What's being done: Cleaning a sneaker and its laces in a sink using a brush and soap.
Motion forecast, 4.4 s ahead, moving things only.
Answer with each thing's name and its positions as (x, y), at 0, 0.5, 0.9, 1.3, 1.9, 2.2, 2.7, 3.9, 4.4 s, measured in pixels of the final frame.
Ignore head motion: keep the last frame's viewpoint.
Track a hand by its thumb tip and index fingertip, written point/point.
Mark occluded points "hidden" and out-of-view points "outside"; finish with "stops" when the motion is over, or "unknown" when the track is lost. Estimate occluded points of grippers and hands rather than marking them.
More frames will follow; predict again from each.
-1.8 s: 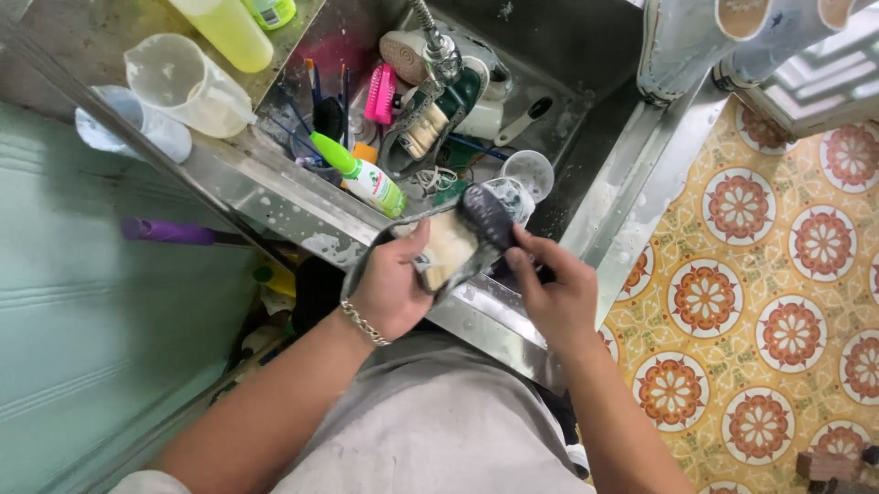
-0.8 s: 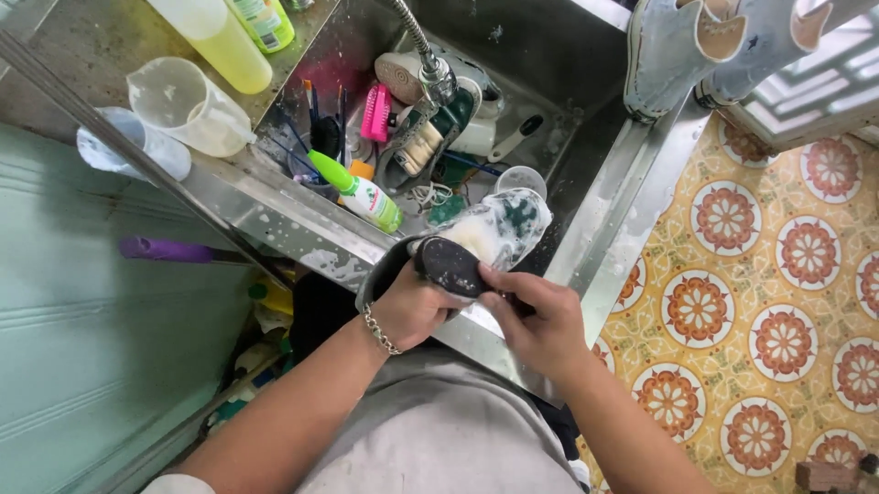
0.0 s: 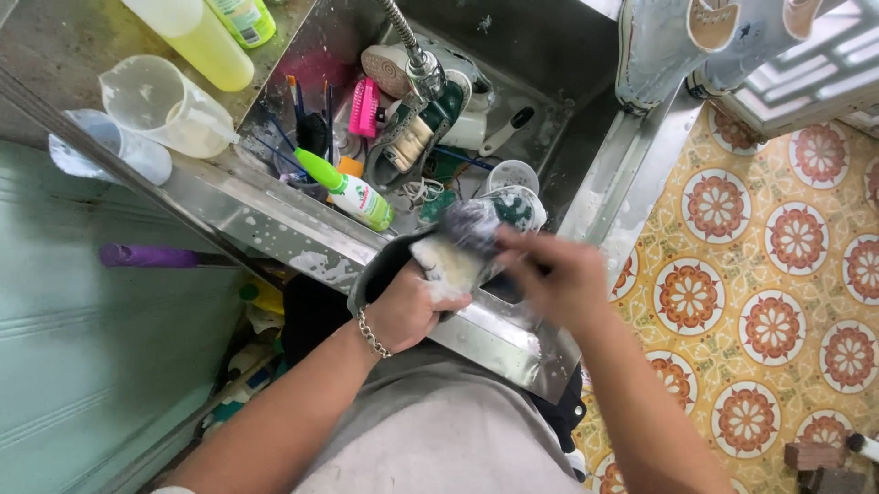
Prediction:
green sneaker with beige tongue, soapy: (450, 255) (450, 255) (453, 233) (454, 232) (453, 238) (454, 238) (447, 243) stops
black scrubbing brush: (481, 233) (501, 231) (459, 267) (460, 278) (453, 290) (454, 292) (471, 254) (462, 223) (463, 251)
left hand: (471, 297)/(467, 260) (455, 290)/(478, 280) (407, 224)/(458, 228) (392, 213)/(461, 224) (392, 227)/(443, 223) (396, 221)/(456, 216) (398, 221)/(456, 210) (388, 225)/(450, 225) (383, 215)/(452, 212)
right hand: (501, 258)/(502, 241) (514, 251)/(520, 236) (480, 290)/(487, 274) (484, 290)/(482, 274) (477, 302)/(476, 287) (478, 302)/(478, 288) (491, 271)/(498, 257) (480, 243)/(487, 229) (484, 271)/(491, 254)

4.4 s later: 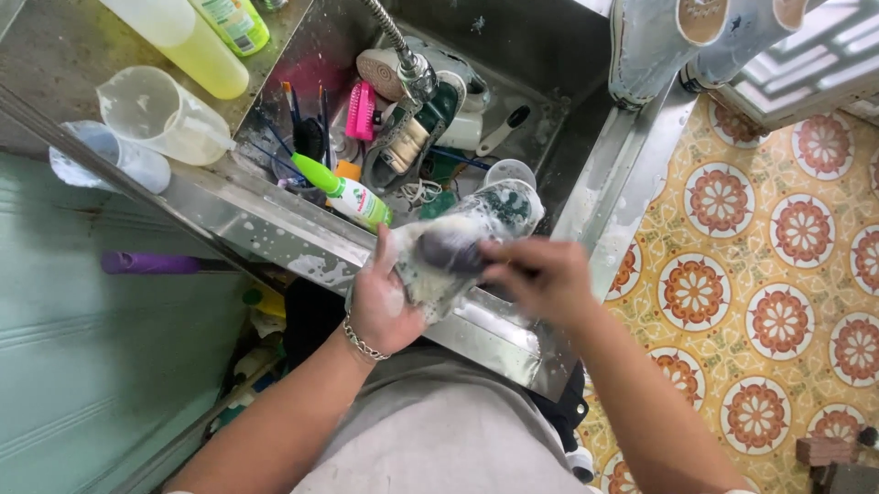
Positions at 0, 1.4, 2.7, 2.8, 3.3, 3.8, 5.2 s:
black scrubbing brush: (460, 252) (520, 233) (528, 244) (517, 240) (535, 210) (508, 223) (512, 205)
left hand: (380, 219)/(449, 214) (493, 291)/(475, 275) (486, 293)/(474, 282) (482, 287)/(469, 275) (491, 279)/(483, 274) (489, 277)/(468, 283) (399, 222)/(464, 234)
right hand: (482, 272)/(488, 256) (545, 249)/(552, 232) (551, 264)/(556, 250) (536, 260)/(537, 247) (552, 234)/(557, 221) (517, 244)/(526, 231) (465, 290)/(479, 242)

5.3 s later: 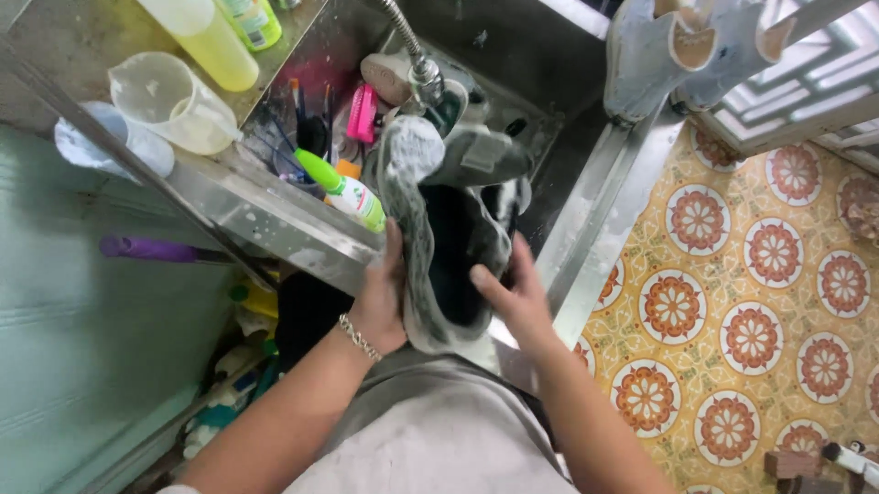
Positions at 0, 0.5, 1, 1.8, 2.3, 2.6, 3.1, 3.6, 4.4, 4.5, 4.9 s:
green sneaker with beige tongue, soapy: (446, 233) (388, 205) (372, 184) (406, 162) (426, 164) (436, 183) (424, 167) (451, 178) (417, 154) (451, 166) (431, 158)
black scrubbing brush: (511, 206) (501, 183) (509, 187) (453, 221) (481, 172) (480, 185) (446, 249) (445, 254) (444, 262) (467, 257) (464, 240)
left hand: (389, 209)/(452, 213) (317, 161)/(393, 166) (319, 146)/(350, 169) (418, 160)/(394, 171) (433, 168)/(421, 175) (423, 179)/(426, 194) (380, 161)/(391, 162) (423, 183)/(434, 205) (388, 153)/(396, 158) (431, 170)/(427, 169) (400, 157)/(407, 169)
right hand: (466, 272)/(492, 222) (507, 199)/(516, 196) (546, 222)/(532, 187) (481, 227)/(489, 231) (504, 184)/(509, 181) (501, 191)/(507, 191) (455, 278)/(447, 264) (480, 214)/(473, 218) (462, 285)/(457, 291) (481, 265)/(478, 261) (491, 253)/(490, 252)

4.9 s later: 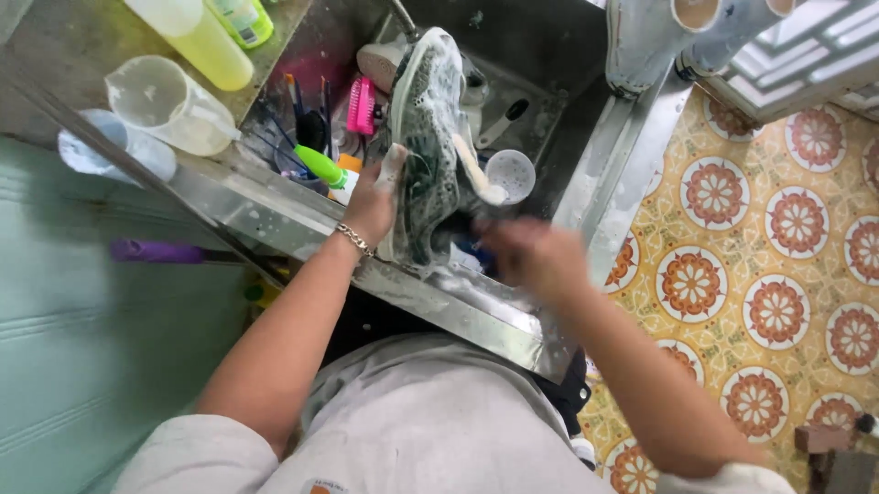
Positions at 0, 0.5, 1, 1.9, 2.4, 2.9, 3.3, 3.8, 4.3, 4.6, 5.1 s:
green sneaker with beige tongue, soapy: (429, 148) (447, 158) (481, 180) (454, 159) (449, 157) (447, 164) (476, 185) (446, 172) (497, 195) (476, 185) (450, 164)
black scrubbing brush: (464, 228) (460, 245) (471, 279) (496, 224) (469, 253) (511, 221) (512, 215) (513, 208) hidden hidden hidden
left hand: (396, 149)/(406, 162) (416, 158)/(426, 184) (466, 183)/(432, 134) (419, 174)/(429, 183) (408, 165)/(435, 177) (412, 171)/(428, 193) (450, 183)/(450, 205) (436, 160)/(437, 194) (473, 202)/(467, 186) (453, 190)/(455, 200) (431, 188)/(437, 203)
right hand: (493, 239)/(492, 238) (481, 259)/(483, 256) (484, 287)/(479, 297) (498, 226)/(493, 232) (480, 281)/(472, 278) (522, 228)/(515, 228) (500, 253)/(488, 258) (545, 231)/(539, 225) (523, 228)/(522, 239) (507, 246)/(509, 257) (481, 253)/(477, 254)

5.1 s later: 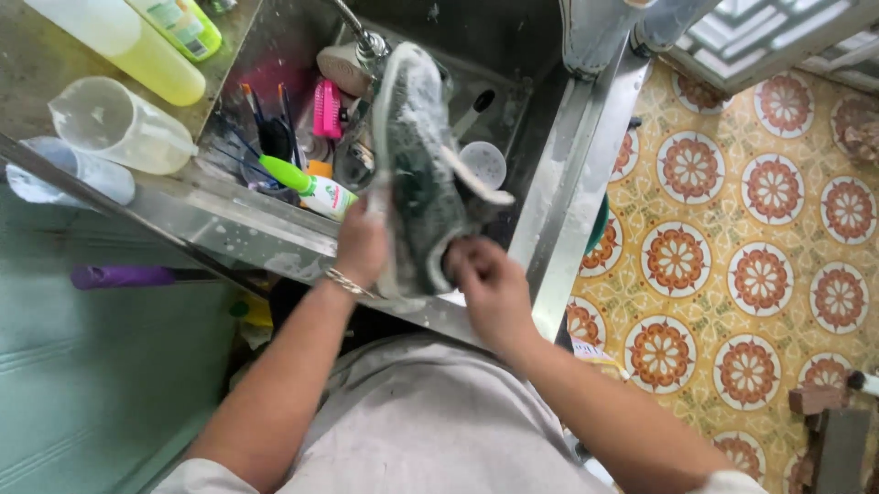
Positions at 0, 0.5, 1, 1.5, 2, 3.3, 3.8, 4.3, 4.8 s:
green sneaker with beige tongue, soapy: (419, 172) (430, 196) (361, 177) (354, 199) (264, 229) (272, 213) (256, 198) (279, 218) (258, 203)
black scrubbing brush: hidden hidden (407, 266) (407, 248) (406, 210) (376, 213) (376, 213) hidden hidden
green sneaker with beige tongue: (357, 148) (357, 148) (357, 148) (357, 148) (357, 148) (395, 99) (398, 100) (409, 170) (402, 163)
left hand: (402, 197)/(411, 211) (406, 207)/(416, 214) (330, 193)/(355, 194) (322, 224)/(352, 215) (238, 264)/(259, 243) (217, 293)/(257, 284) (214, 236)/(269, 232) (224, 254)/(285, 215) (233, 237)/(265, 215)
right hand: (456, 257)/(453, 258) (450, 228)/(451, 228) (415, 283)/(408, 281) (400, 250)/(395, 256) (444, 233)/(438, 227) (467, 89)/(466, 108) (494, 114)/(485, 109) (457, 123)/(460, 126) (418, 153)/(447, 138)

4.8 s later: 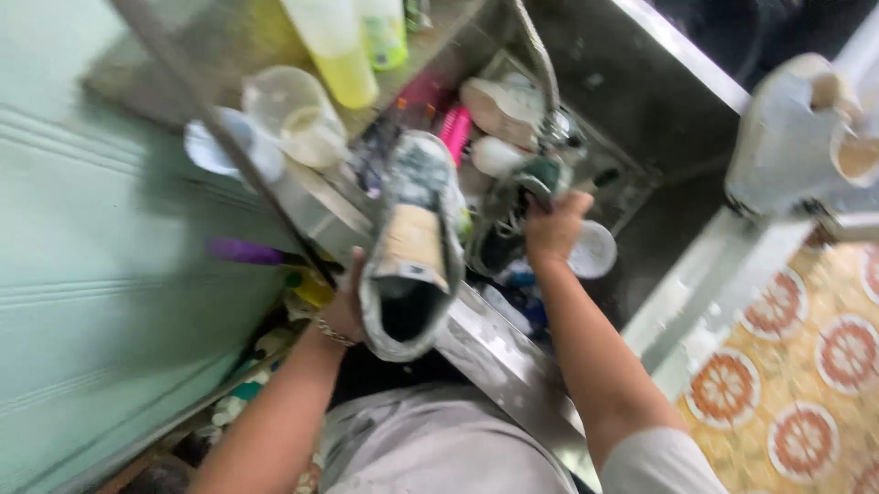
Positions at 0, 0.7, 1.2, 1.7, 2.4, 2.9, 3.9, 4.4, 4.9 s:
green sneaker with beige tongue, soapy: (412, 244) (411, 247) (409, 245) (425, 252) (486, 212) stops
green sneaker with beige tongue: (518, 213) (520, 212) (531, 232) stops
bunch of white shoelaces: hidden hidden hidden (476, 208) (737, 361) (579, 248) (607, 267) (566, 290) hidden
left hand: (350, 244)/(400, 245) (355, 248)/(419, 260) (331, 271)/(406, 257) (379, 289)/(421, 260) (477, 211)/(466, 183) (478, 231)/(472, 184) (564, 189)/(624, 194) (561, 199)/(610, 206) (577, 222)/(612, 223)
right hand: (526, 199)/(563, 197) (513, 221)/(515, 220) (490, 201)/(489, 192) (480, 218)/(484, 205) (715, 311)/(690, 320) (576, 235)/(578, 237) (587, 272)/(606, 233) (553, 264)/(569, 221) (556, 237)/(599, 186)

